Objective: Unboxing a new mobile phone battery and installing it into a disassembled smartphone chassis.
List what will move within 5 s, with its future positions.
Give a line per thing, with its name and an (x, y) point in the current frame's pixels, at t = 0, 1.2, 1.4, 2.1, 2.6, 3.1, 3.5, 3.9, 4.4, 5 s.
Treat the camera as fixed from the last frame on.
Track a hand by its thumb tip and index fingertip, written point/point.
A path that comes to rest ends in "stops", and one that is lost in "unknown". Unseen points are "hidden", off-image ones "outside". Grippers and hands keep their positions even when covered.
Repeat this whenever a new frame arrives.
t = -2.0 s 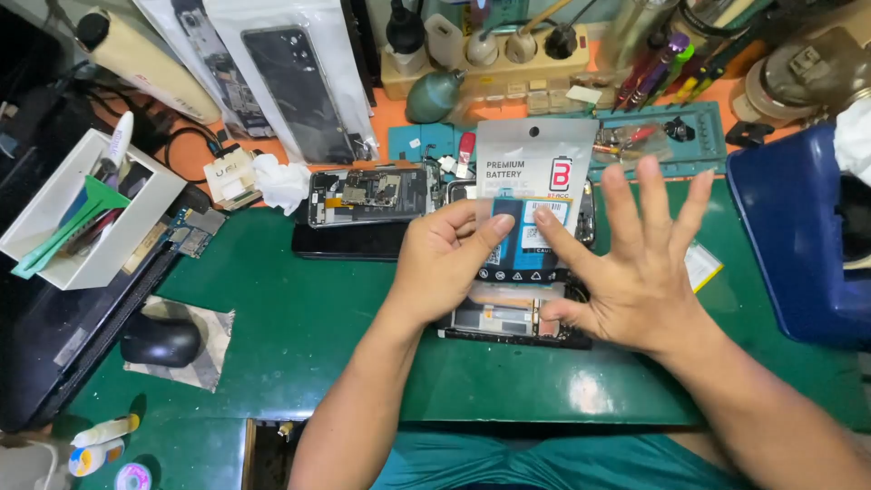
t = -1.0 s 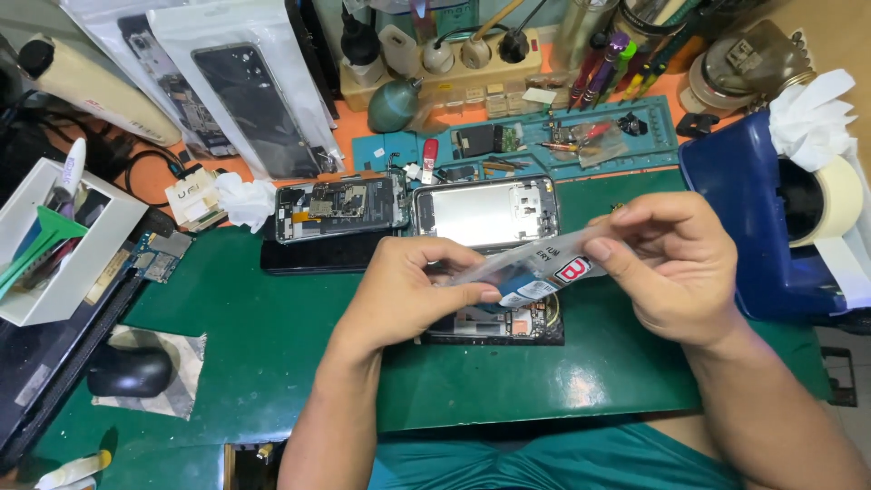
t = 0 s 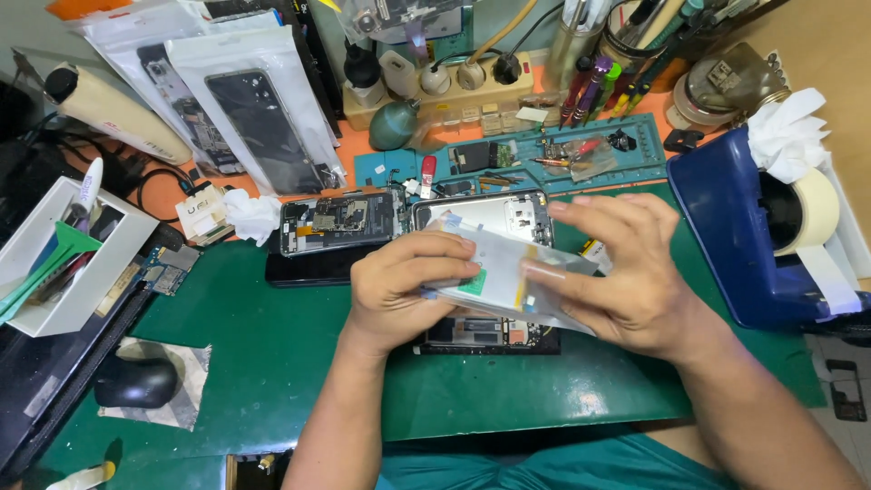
plastic battery pouch: (506, 272) (236, 310) (226, 359) (234, 351) stops
white phone battery with blue back: (487, 267) (595, 205) (570, 234) (529, 290) (515, 258) (518, 275) (519, 277) (628, 233) (625, 250) (623, 249)
phone chassis with copper flex cable: (487, 332) (487, 332) (487, 332) (487, 332) (487, 332) (487, 332) (487, 332) (484, 311) (488, 310) (485, 265)
left hand: (470, 279)/(472, 269) (250, 371)/(260, 375) (255, 404)/(258, 375) (533, 304)/(554, 255) (514, 261)/(501, 264) (492, 283)/(496, 292) (495, 283)/(496, 292) (479, 366)/(489, 271) (483, 351)/(503, 269) (476, 248)/(466, 220)
right hand: (552, 297)/(524, 272) (628, 207)/(623, 185) (601, 242)/(591, 202) (569, 283)/(546, 246) (545, 244)/(535, 237) (553, 276)/(547, 271) (555, 272)/(544, 275) (655, 218)/(637, 198) (629, 237)/(640, 208) (517, 298)/(519, 242)

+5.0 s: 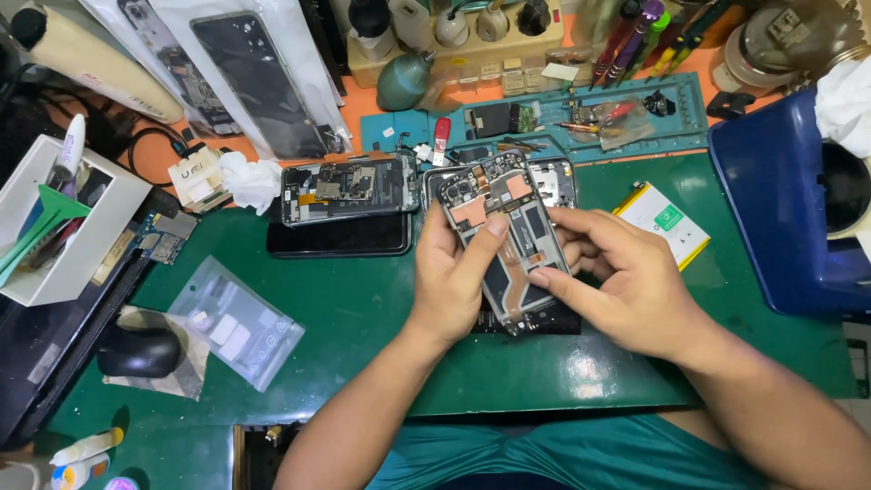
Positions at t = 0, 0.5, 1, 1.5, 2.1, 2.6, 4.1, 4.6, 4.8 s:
phone chassis with copper flex cable: (505, 242) (497, 253) (504, 268) (496, 270) (502, 275) (499, 276) (492, 265) (498, 267) (501, 268)
left hand: (497, 223)/(486, 191) (400, 224)/(533, 199) (421, 234)/(535, 206) (411, 253)/(535, 199) (415, 223)/(539, 197) (413, 220)/(542, 202) (502, 243)/(521, 197) (446, 233)/(545, 217) (445, 224)/(543, 218)
right hand: (539, 279)/(544, 217) (534, 245)/(541, 215) (538, 238)/(535, 245) (529, 256)/(537, 235) (530, 259)/(529, 256) (532, 282)/(530, 279) (520, 272)/(525, 270) (520, 261)/(518, 244) (520, 258)/(511, 248)

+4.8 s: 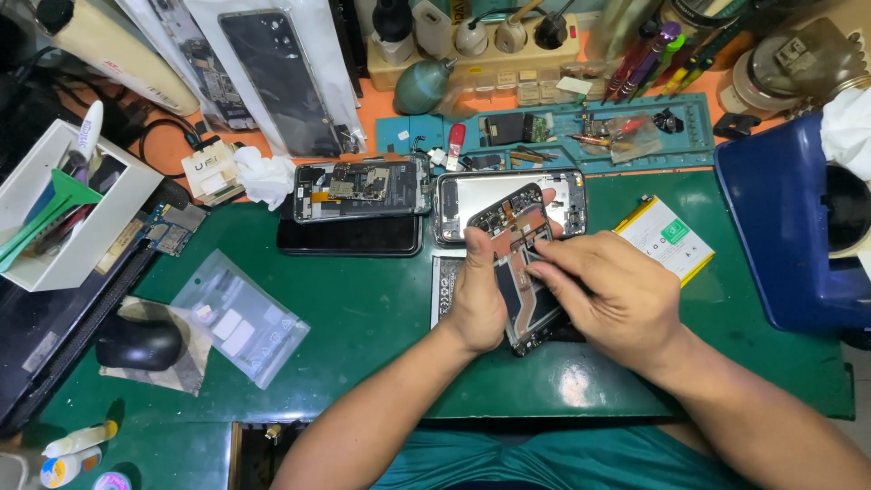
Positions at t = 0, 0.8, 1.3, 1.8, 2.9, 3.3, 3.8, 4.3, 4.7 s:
phone chassis with copper flex cable: (523, 268) (521, 270) (534, 289) (529, 272) (545, 285) (532, 282) (530, 284) (538, 282) (541, 287)
left hand: (466, 223)/(561, 222) (471, 221)/(567, 231) (466, 214)/(592, 243) (470, 262)/(560, 207) (570, 394)/(522, 259) (563, 399)/(497, 261) (564, 392)/(509, 261) (590, 377)/(504, 278) (600, 388)/(511, 280)
right hand: (541, 259)/(533, 248) (527, 271)/(529, 254) (562, 312)/(532, 295) (547, 279)/(541, 282) (575, 326)/(574, 325) (564, 318)/(563, 307) (563, 333)/(550, 319) (577, 309)/(576, 305) (584, 300)/(584, 298)

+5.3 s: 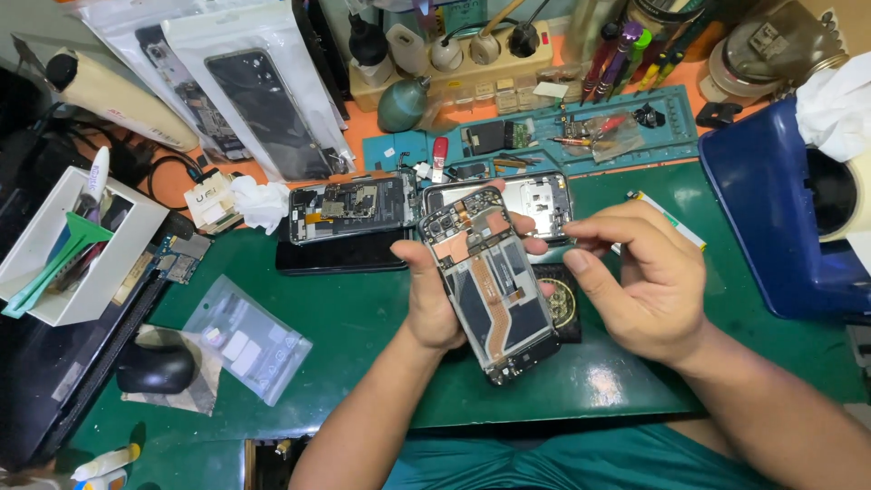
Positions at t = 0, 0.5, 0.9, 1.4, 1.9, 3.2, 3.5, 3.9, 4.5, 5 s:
phone chassis with copper flex cable: (490, 286) (508, 272) (491, 288) (496, 284) (499, 297) (503, 290) (511, 299) (519, 318) (511, 294) (517, 301)
left hand: (400, 249)/(502, 195) (439, 246)/(530, 208) (409, 233)/(508, 195) (439, 243)/(524, 207) (427, 230)/(536, 206) (446, 259)/(539, 209) (452, 241)/(554, 218) (467, 226)/(570, 230) (477, 238)/(557, 244) (486, 228)/(563, 235)
right hand: (571, 252)/(575, 230) (541, 248)/(547, 250) (529, 304)/(528, 292) (509, 289)/(511, 271) (533, 328)/(515, 303) (492, 332)/(502, 298) (514, 332)/(496, 319) (562, 348)/(520, 341) (509, 329)/(501, 311) (530, 333)/(509, 324)

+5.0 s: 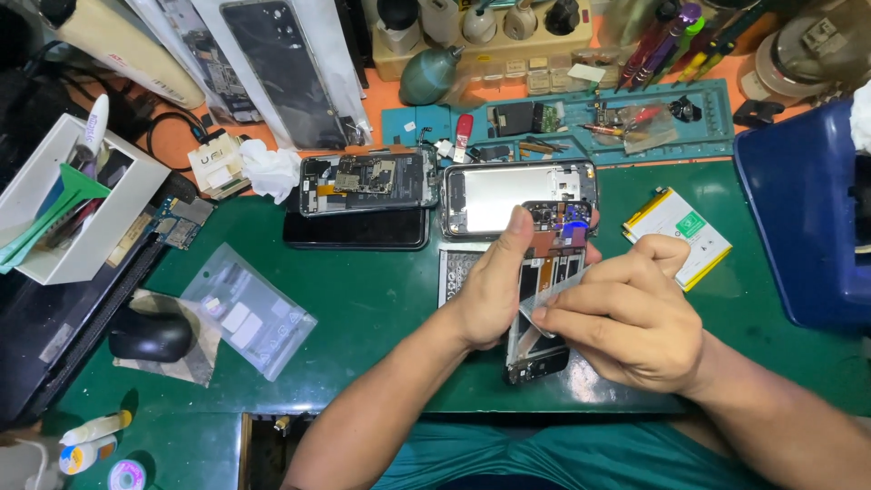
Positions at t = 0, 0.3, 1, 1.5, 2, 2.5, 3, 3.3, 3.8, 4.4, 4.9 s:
phone chassis with copper flex cable: (547, 290) (553, 298) (528, 285) (611, 267) (550, 268) (548, 268) (563, 295) (563, 288) (573, 290) (585, 311) (580, 316)
left hand: (520, 210)/(596, 224) (522, 206)/(603, 264) (573, 380)/(530, 195) (537, 455)/(571, 224) (584, 346)/(528, 160) (583, 340)/(519, 154) (588, 333)/(569, 188) (593, 351)/(555, 181) (613, 365)/(567, 184) (612, 361)/(611, 217) (611, 378)/(606, 236)
right hand: (562, 323)/(539, 312) (596, 359)/(555, 337) (571, 296)/(568, 300) (622, 263)/(625, 252) (578, 295)/(577, 284) (573, 303)/(566, 293) (621, 254)/(612, 252) (593, 279)/(596, 244) (581, 292)/(581, 280) (600, 293)/(601, 300) (583, 314)/(592, 310)

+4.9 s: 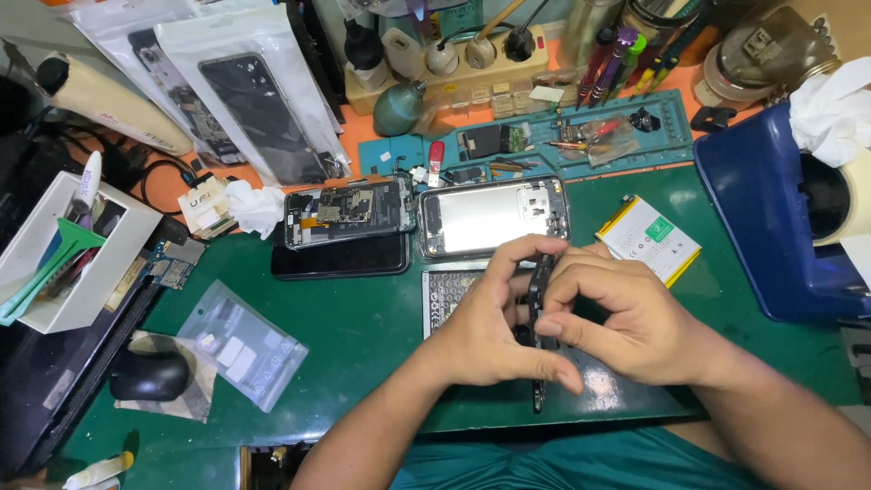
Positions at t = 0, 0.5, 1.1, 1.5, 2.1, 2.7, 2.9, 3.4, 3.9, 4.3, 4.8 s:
phone chassis with copper flex cable: (539, 327) (547, 336) (557, 335) (505, 300) (508, 295) (516, 309) (545, 288) (534, 284) (492, 279) (506, 274) (517, 285)
left hand: (570, 385)/(560, 249) (567, 359)/(552, 260) (570, 359)/(552, 243) (488, 276)/(494, 195) (504, 269)/(512, 202) (548, 380)/(473, 238) (472, 465)/(496, 218) (533, 315)/(548, 230) (460, 232)/(526, 229) (470, 239)/(550, 247) (475, 240)/(555, 266)
right hand: (540, 325)/(550, 321) (547, 319)/(559, 324) (558, 294)/(567, 319) (563, 321)/(562, 287) (542, 291)/(557, 309) (535, 292)/(545, 259) (571, 271)/(574, 263) (561, 309)/(545, 310) (541, 330)/(513, 317) (511, 323)/(516, 313) (521, 326)/(496, 320)

